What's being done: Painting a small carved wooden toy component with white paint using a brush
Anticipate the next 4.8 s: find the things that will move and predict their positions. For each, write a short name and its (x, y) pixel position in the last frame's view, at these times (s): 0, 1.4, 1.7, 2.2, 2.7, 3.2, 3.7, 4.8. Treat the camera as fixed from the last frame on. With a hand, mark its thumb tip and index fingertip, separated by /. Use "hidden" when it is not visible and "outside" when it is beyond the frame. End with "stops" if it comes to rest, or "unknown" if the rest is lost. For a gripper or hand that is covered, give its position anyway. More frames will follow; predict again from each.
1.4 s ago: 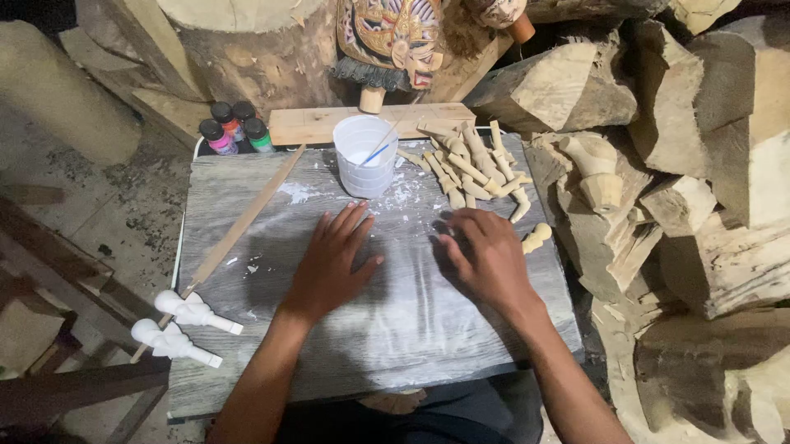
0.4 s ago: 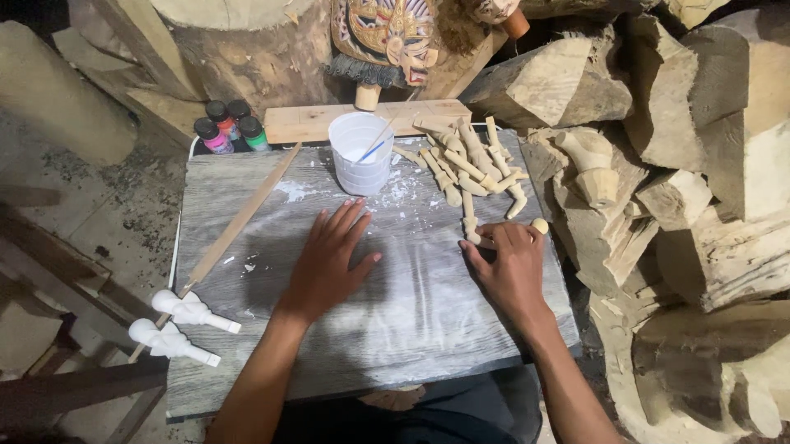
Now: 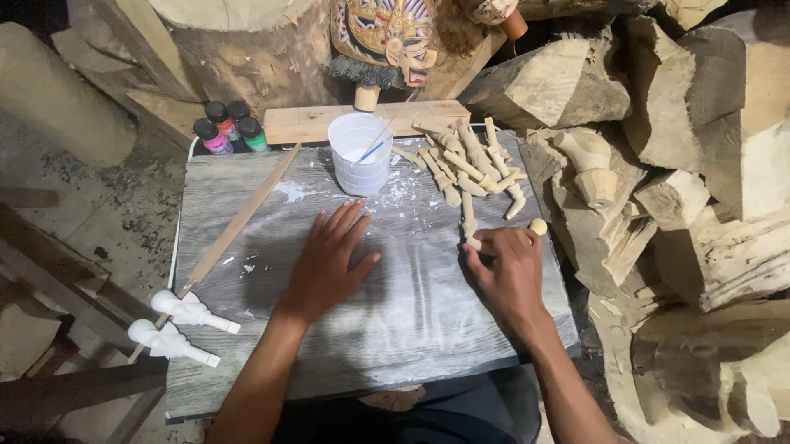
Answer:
carved wooden puppet head with pointed crest: (469, 226) (397, 266) (398, 267) (401, 265) (408, 264) (397, 261) (386, 262) (380, 248)
left hand: (380, 256)/(370, 217) (369, 254)/(377, 238) (371, 252)/(378, 238) (373, 252)/(378, 242) (381, 260)/(383, 250) (371, 274)/(372, 261) (366, 276)/(364, 263) (367, 265)/(363, 250)
right hand: (465, 247)/(477, 239) (402, 275)/(406, 264) (403, 277)/(407, 263) (406, 275)/(412, 261) (414, 273)/(418, 257) (432, 207)/(425, 202) (396, 140)/(410, 131) (383, 139)/(382, 134)

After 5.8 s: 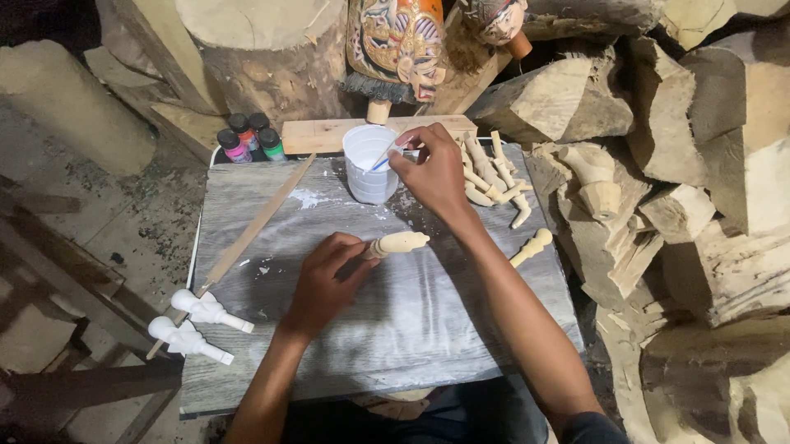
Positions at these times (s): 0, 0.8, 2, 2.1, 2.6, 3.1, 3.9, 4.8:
carved wooden puppet head with pointed crest: (391, 244) (389, 244) (385, 242) (385, 241) (386, 239) (386, 238) (380, 223) (379, 221)
thin blue paintbrush: (388, 159) (387, 158) (365, 161) (369, 157) (405, 156) (411, 157) (436, 158) (440, 159)
right hand: (393, 156)/(400, 144) (394, 153)/(406, 156) (372, 153)/(371, 151) (380, 151)/(377, 145) (429, 141)/(432, 137) (428, 153)/(424, 145) (448, 160)/(455, 153) (446, 159)/(452, 154)

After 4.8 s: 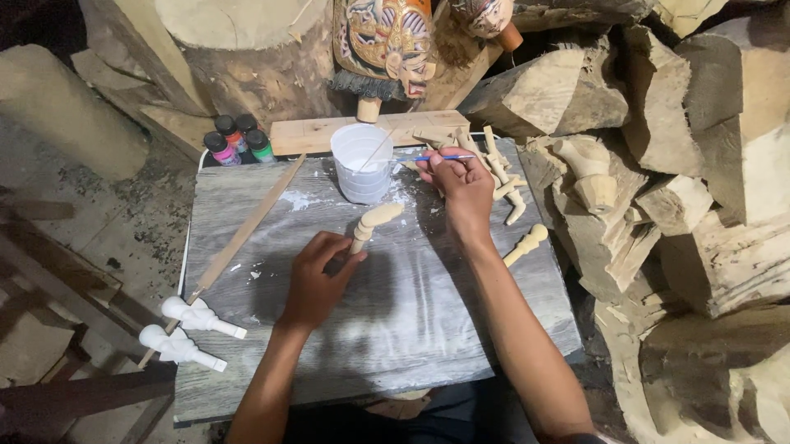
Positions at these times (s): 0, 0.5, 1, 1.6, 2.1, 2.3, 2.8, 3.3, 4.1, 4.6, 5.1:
thin blue paintbrush: (430, 158) (430, 161) (446, 168) (439, 191) (438, 199) (439, 201) (439, 201) (441, 201) (452, 195) (456, 194) (458, 193)
right hand: (436, 157)/(442, 152) (431, 162)/(444, 155) (452, 169)/(461, 162) (454, 189)/(463, 174) (447, 196)/(459, 176) (447, 197)/(459, 176) (445, 199)/(457, 177) (447, 198)/(460, 176) (457, 193)/(472, 175) (462, 191)/(478, 174) (470, 190)/(486, 175)

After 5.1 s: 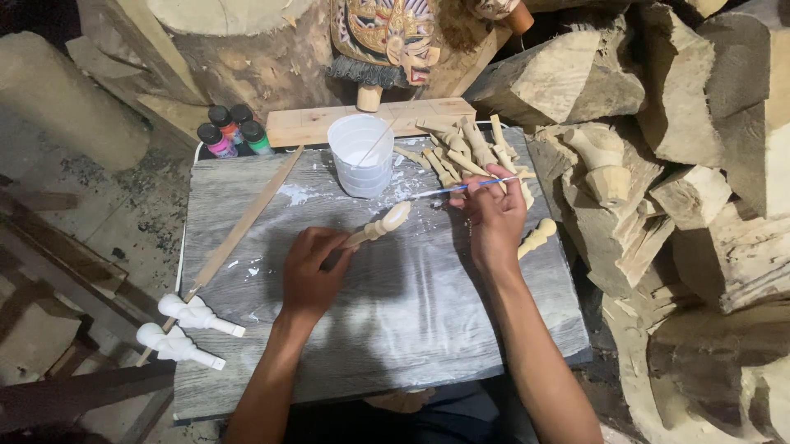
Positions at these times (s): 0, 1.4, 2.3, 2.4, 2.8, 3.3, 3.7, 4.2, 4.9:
thin blue paintbrush: (462, 187) (452, 193) (438, 195) (435, 197) (433, 196) (434, 194) (436, 193) (443, 189) (433, 196)
right hand: (475, 185)/(491, 168) (460, 191)/(476, 168) (444, 196)/(453, 178) (440, 197)/(450, 179) (438, 197)/(447, 179) (443, 198)/(452, 179) (444, 196)/(455, 179) (455, 189)/(464, 179) (442, 193)/(447, 186)

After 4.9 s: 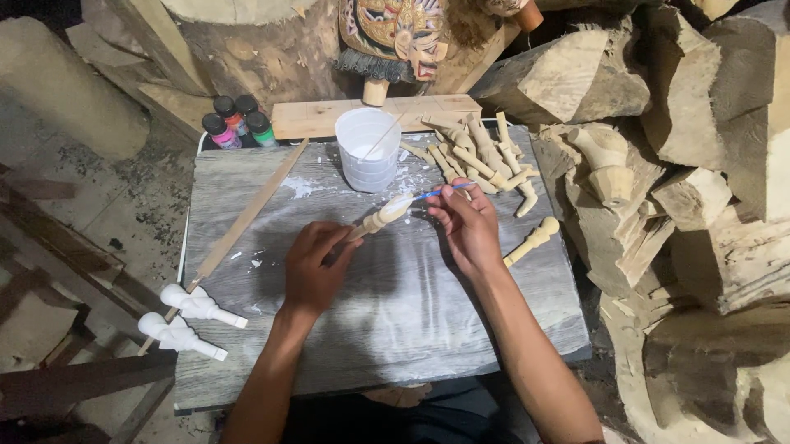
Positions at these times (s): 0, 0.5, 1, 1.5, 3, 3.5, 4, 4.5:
thin blue paintbrush: (438, 192) (443, 189) (452, 185) (449, 192) (461, 178) (461, 178) (461, 176) (456, 183)
right hand: (448, 189)/(453, 182) (457, 187)/(465, 178) (470, 182)/(481, 163) (457, 189)/(476, 165) (469, 176)/(492, 157) (470, 177)/(492, 159) (469, 173)/(492, 160) (462, 182)/(484, 166)

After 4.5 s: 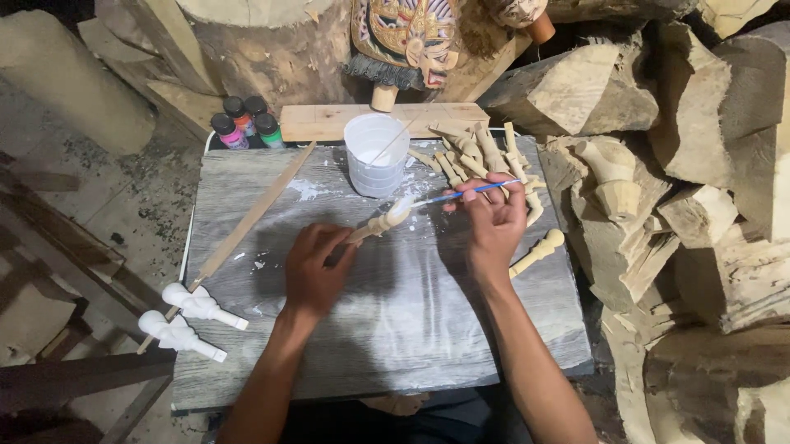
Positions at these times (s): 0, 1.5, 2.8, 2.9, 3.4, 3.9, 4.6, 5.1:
thin blue paintbrush: (464, 192) (458, 195) (470, 200) (471, 202) (462, 213) (463, 212) (466, 208) (459, 217)
right hand: (470, 192)/(493, 176) (464, 195)/(489, 179) (474, 198)/(502, 198) (469, 198)/(498, 198) (462, 211)/(492, 208) (462, 210)/(491, 205) (463, 204)/(487, 203) (457, 215)/(482, 216)

